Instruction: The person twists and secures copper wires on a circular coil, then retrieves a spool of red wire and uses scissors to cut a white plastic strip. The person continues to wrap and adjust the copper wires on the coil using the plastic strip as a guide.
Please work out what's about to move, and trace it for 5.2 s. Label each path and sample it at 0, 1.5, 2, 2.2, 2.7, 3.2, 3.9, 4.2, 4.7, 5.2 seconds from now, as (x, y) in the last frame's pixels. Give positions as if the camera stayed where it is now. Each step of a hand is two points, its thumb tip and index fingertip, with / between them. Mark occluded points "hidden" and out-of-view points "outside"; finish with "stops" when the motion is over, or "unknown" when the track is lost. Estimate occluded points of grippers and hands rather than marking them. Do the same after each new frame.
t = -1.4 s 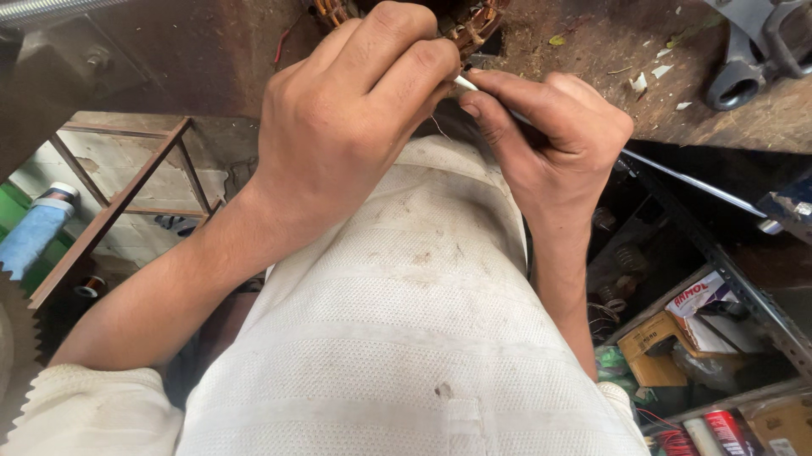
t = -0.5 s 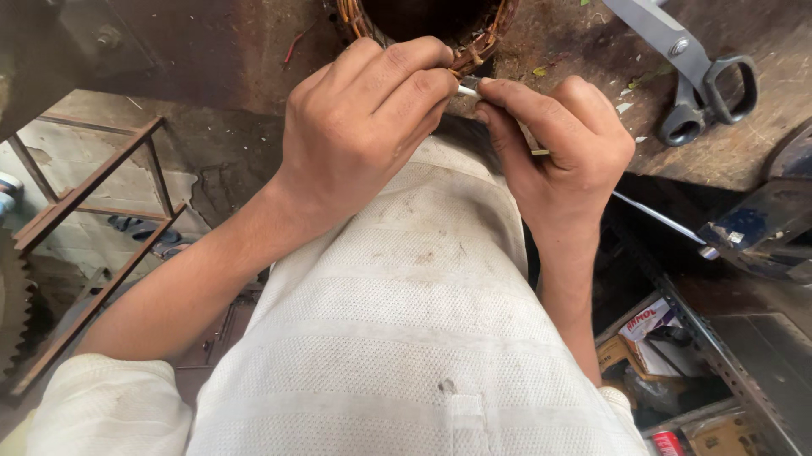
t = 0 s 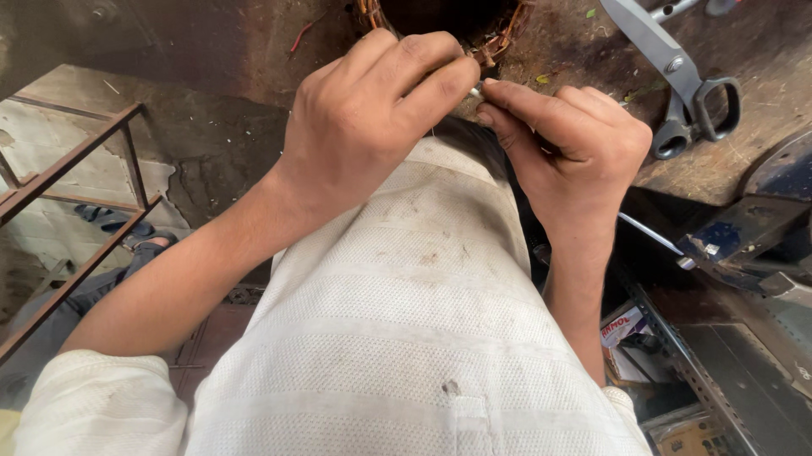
thin black lead wire: hidden hidden (521, 165) (526, 170) (541, 183) outside outside (643, 23) (762, 123) (670, 221)
white insulating sleeve: (475, 92) hidden hidden hidden (524, 58) (518, 40) (523, 53) (522, 49) (520, 57) (512, 52)
cream insulating sleeve: hidden hidden (557, 114) (561, 123) (572, 147) (666, 73) outside (800, 19) (694, 72) outside

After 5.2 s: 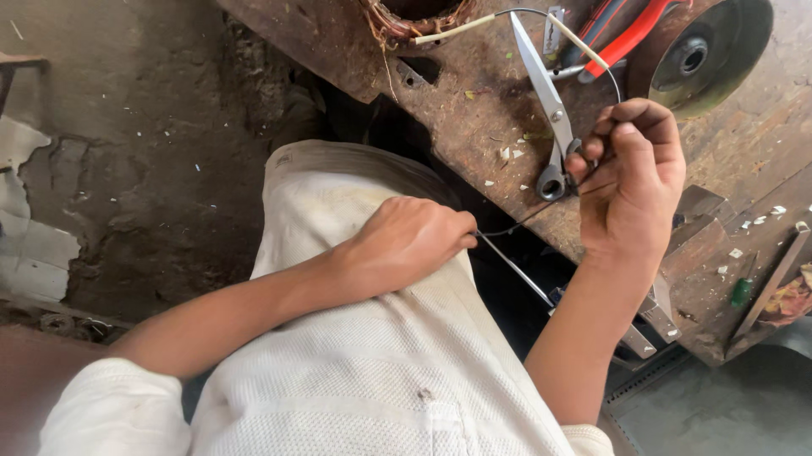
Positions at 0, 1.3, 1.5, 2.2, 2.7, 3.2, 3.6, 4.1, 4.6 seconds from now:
thin black lead wire: (548, 205) (503, 151) (498, 138) (496, 50) (375, 55) (375, 46) (377, 51) (376, 55) (376, 43)
cream insulating sleeve: (577, 41) (479, 122) stops
left hand: (470, 246)/(457, 226) (357, 80)/(367, 71) (366, 135)/(383, 119) (344, 72)/(354, 52) (362, 34)/(359, 29) (367, 35)/(367, 30) (365, 40)/(369, 36) (367, 32)/(373, 33) (370, 33)/(372, 38)
right hand: (619, 125)/(623, 114) (435, 177)/(446, 163) (418, 170)/(429, 157) (388, 69)/(394, 54) (382, 75)/(393, 63) (383, 62)/(391, 65) (388, 65)/(395, 61) (387, 60)/(394, 65) (388, 42)/(403, 26)

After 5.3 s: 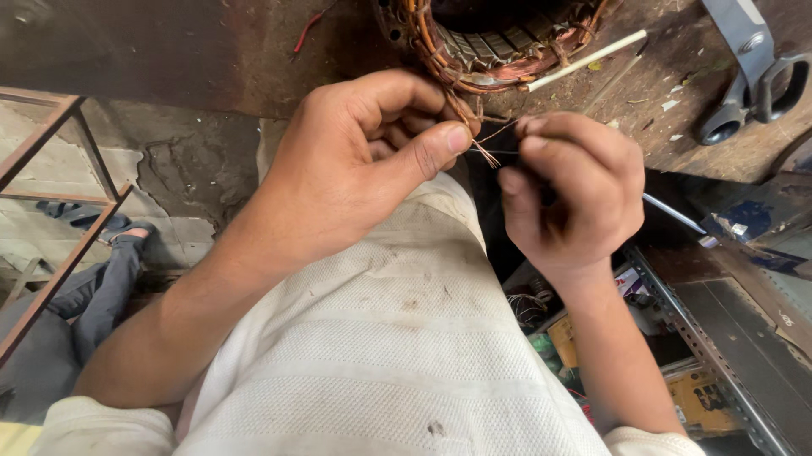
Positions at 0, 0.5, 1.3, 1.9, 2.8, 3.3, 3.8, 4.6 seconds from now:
thin black lead wire: (500, 152) hidden hidden hidden (448, 161) stops
left hand: (459, 138)/(460, 124) (451, 129)/(449, 117) (447, 129)/(445, 120) (448, 126)/(447, 115) (456, 129)/(457, 115) stops
right hand: (494, 147)/(523, 130) (476, 132)/(497, 111) (497, 145)/(495, 143) (501, 147)/(501, 131) (472, 141)/(500, 127) (469, 127)/(493, 107) (496, 138)/(518, 127) (489, 139)/(504, 128)

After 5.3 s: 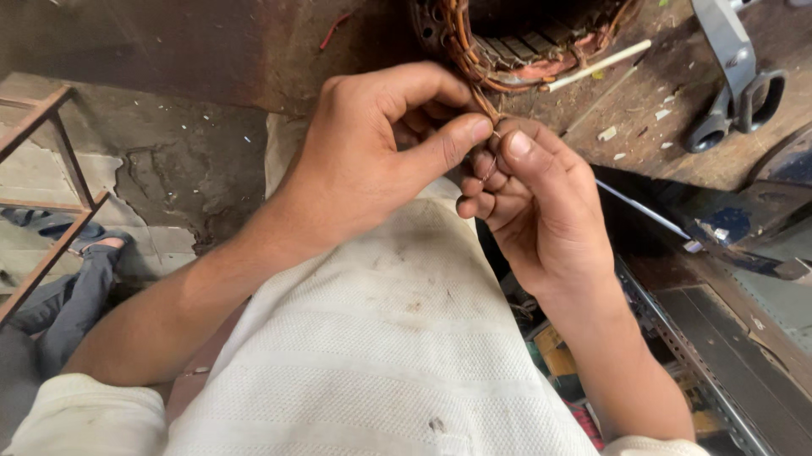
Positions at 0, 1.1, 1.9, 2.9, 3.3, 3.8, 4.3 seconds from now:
thin black lead wire: hidden (469, 155) (496, 162) (476, 159) (468, 161) (469, 161) (479, 159)
right hand: (494, 153)/(517, 134) (499, 142)/(519, 120) (514, 138)/(548, 124) (521, 143)/(533, 132) (517, 134)/(516, 129) (515, 136)/(521, 136) (505, 135)/(534, 132)

